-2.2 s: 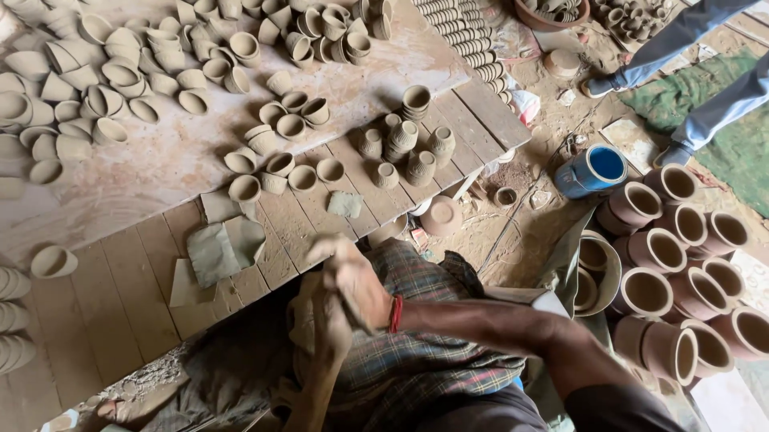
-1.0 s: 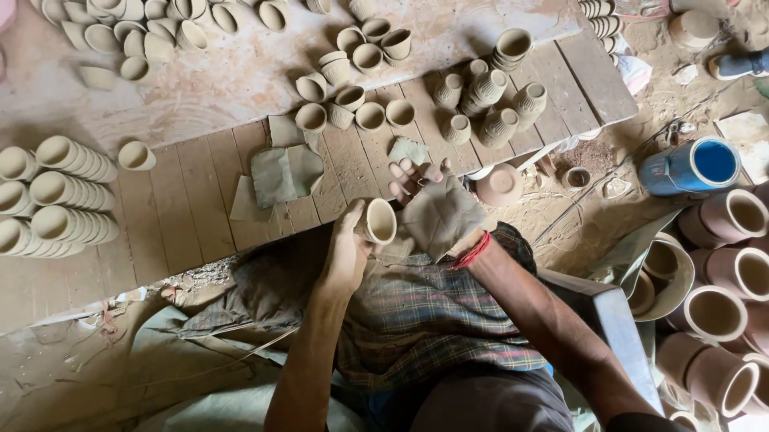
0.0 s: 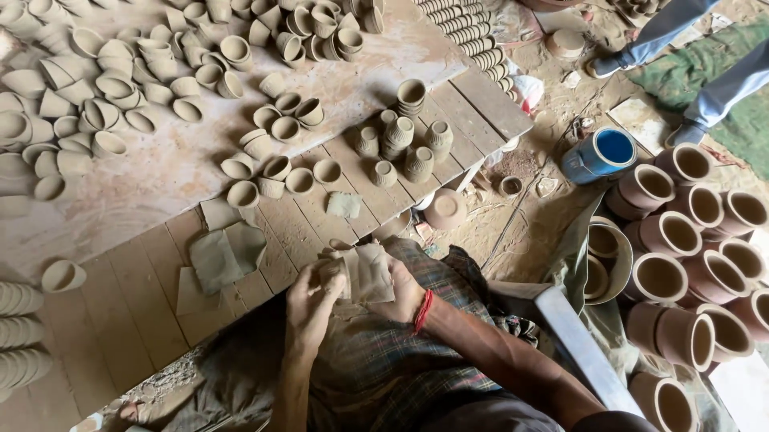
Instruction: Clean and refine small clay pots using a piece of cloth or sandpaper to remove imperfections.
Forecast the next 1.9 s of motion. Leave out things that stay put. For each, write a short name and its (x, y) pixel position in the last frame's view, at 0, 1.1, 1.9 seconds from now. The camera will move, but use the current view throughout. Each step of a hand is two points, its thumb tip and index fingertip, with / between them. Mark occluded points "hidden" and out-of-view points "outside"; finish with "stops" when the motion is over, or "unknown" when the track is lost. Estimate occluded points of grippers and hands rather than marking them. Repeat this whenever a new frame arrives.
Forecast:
small ribbed clay cup: (335, 271) (347, 280) (364, 282)
worn grey-green sandpaper piece: (368, 274) (357, 262) (376, 272)
left hand: (338, 279)/(333, 262) (362, 287)/(345, 262) (384, 293)/(351, 257)
right hand: (370, 257)/(345, 253) (372, 267)/(348, 238) (382, 269)/(357, 251)

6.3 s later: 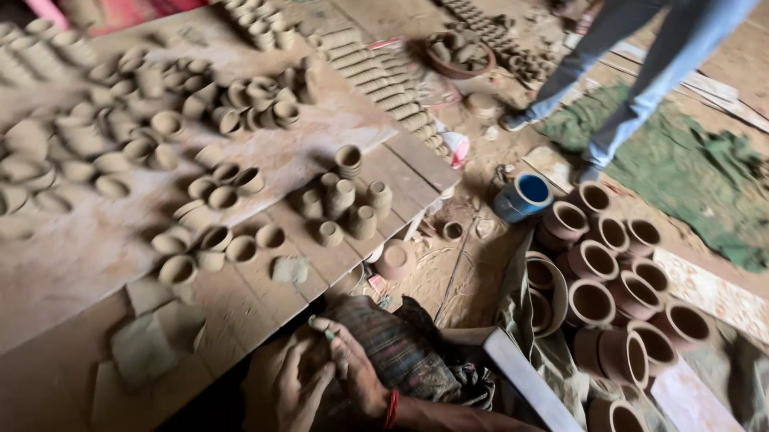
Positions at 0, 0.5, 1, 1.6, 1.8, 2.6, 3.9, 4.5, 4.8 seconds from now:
small ribbed clay cup: (315, 355) (322, 355) (318, 350) (313, 344) (319, 343) stops
worn grey-green sandpaper piece: (327, 336) (331, 336) (306, 339) (321, 326) (330, 331) (322, 327) stops
right hand: (331, 343)/(310, 329) (340, 327)/(311, 323) (324, 346)/(300, 330) (336, 327)/(312, 308) (337, 318)/(308, 308) (330, 322)/(302, 314) (331, 319)/(301, 308) (329, 331)/(306, 306) (327, 325)/(303, 308)

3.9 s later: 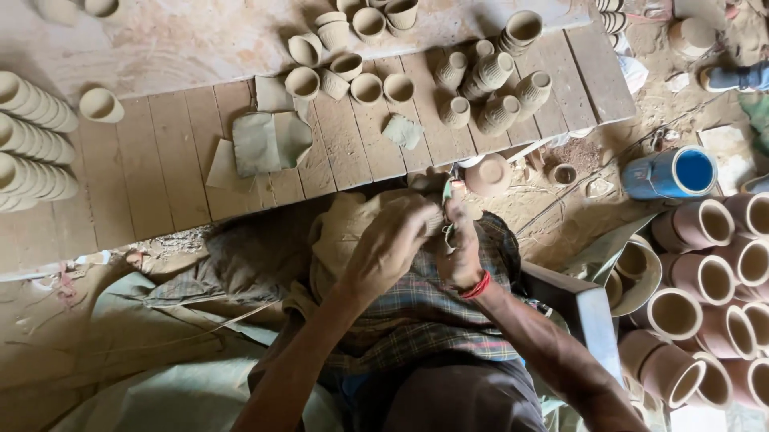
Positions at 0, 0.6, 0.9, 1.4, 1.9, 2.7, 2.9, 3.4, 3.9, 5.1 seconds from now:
left hand: (429, 232)/(434, 210) (438, 235)/(415, 189) (435, 232)/(409, 198) (427, 237)/(427, 206) (417, 237)/(435, 215) (430, 241)/(430, 210) (428, 242)/(437, 221) (435, 245)/(430, 217) (433, 244)/(429, 212) (434, 242)/(431, 223)
right hand: (459, 212)/(427, 180) (453, 223)/(431, 180) (453, 216)/(426, 180) (449, 224)/(434, 177) (461, 211)/(424, 181) (464, 217)/(435, 185) (463, 216)/(431, 187) (459, 237)/(438, 188) (465, 225)/(437, 187) (462, 235)/(441, 192)

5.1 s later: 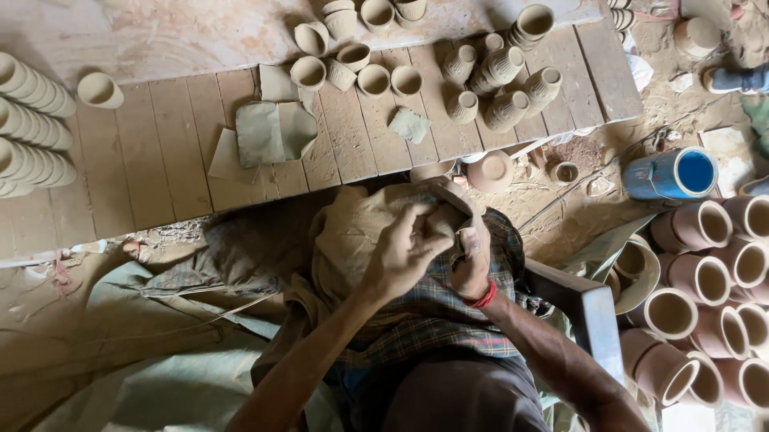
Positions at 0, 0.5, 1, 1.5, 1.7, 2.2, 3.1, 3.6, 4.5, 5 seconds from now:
small ribbed clay cup: (440, 223) (443, 219) (448, 231) (439, 221) (436, 225) (437, 214) (401, 196) (407, 202) (394, 203) (408, 209)
worn grey-green sandpaper piece: (457, 214) (460, 201) (467, 215) (452, 203) (453, 207) (453, 212) (431, 199) (436, 196) (429, 204) (436, 202)
left hand: (442, 237)/(439, 218) (445, 232)/(444, 211) (456, 245)/(445, 216) (435, 228)/(425, 205) (440, 234)/(431, 212) (428, 232)/(433, 212) (391, 207)/(395, 176) (396, 223)/(394, 175) (396, 228)/(404, 212) (403, 235)/(410, 224)
right hand: (472, 231)/(449, 187) (477, 212)/(450, 179) (481, 231)/(459, 189) (471, 219)/(445, 180) (466, 226)/(443, 186) (480, 191)/(444, 191) (455, 201)/(423, 184) (451, 190)/(426, 177) (447, 219)/(418, 179) (451, 209)/(420, 176)

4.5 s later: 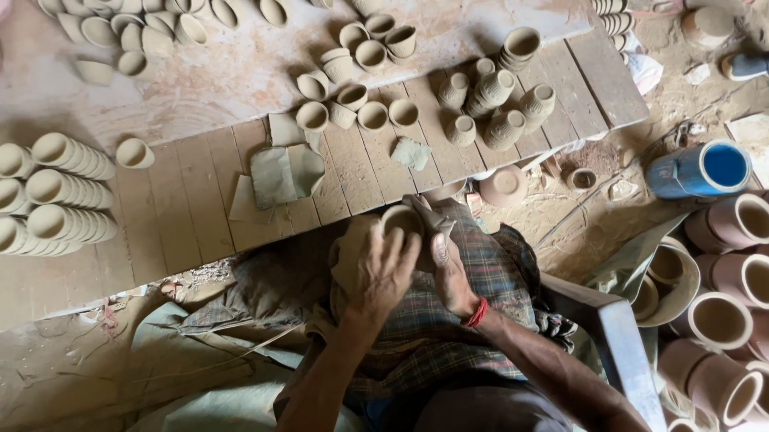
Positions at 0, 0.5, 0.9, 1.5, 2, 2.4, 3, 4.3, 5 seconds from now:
small ribbed clay cup: (401, 227) (414, 231) (375, 219) (389, 235) (415, 232) (419, 227) (412, 236) (406, 232) (437, 236)
worn grey-green sandpaper piece: (430, 224) (438, 222) (436, 230) (440, 228) (442, 217) (440, 222) (423, 223) (422, 230) (453, 222)
left hand: (406, 250)/(411, 235) (413, 256)/(418, 245) (350, 211)/(371, 204) (390, 249)/(369, 209) (429, 249)/(406, 210) (430, 246)/(408, 208) (421, 238)/(417, 215) (418, 258)/(413, 216) (300, 208)/(357, 197)
right hand: (446, 238)/(419, 202) (451, 227)/(422, 198) (465, 243)/(444, 221) (465, 222)/(437, 213) (463, 218)/(434, 204) (467, 208)/(420, 196) (440, 233)/(415, 199) (436, 236)/(412, 205) (460, 220)/(447, 201)

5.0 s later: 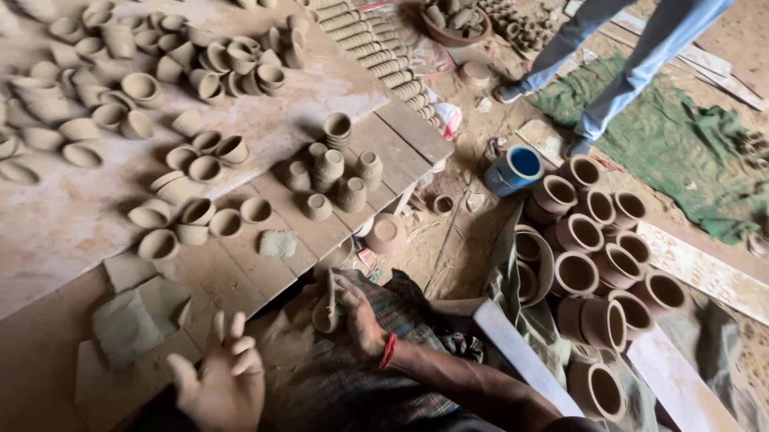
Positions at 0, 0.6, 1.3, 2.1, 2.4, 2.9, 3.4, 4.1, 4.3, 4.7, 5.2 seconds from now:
small ribbed clay cup: (323, 316) (309, 320) (321, 332) (323, 332) (321, 314) (325, 323) (316, 318) (318, 318) (311, 317) (298, 312) (280, 323)
worn grey-green sandpaper piece: (332, 296) (321, 306) (327, 321) (322, 324) (329, 304) (322, 321) (329, 305) (316, 314) (320, 304) (300, 303) (322, 290)
left hand: (169, 358)/(228, 317) (276, 340)/(271, 329) (329, 344)/(314, 317) (326, 331)/(334, 325) (327, 328)/(318, 310) (328, 331)/(333, 320) (334, 334)/(316, 310) (323, 330)/(329, 315) (327, 324)/(302, 301) (303, 331)/(283, 301) (277, 336)/(279, 308)
right hand: (335, 292)/(318, 281) (332, 297)/(311, 286) (335, 320)/(309, 295) (329, 329)/(305, 299) (349, 308)/(311, 287) (328, 332)/(303, 300) (345, 307)/(312, 275) (327, 324)/(299, 286) (334, 298)/(300, 282) (322, 281)/(279, 287) (332, 283)/(323, 278)

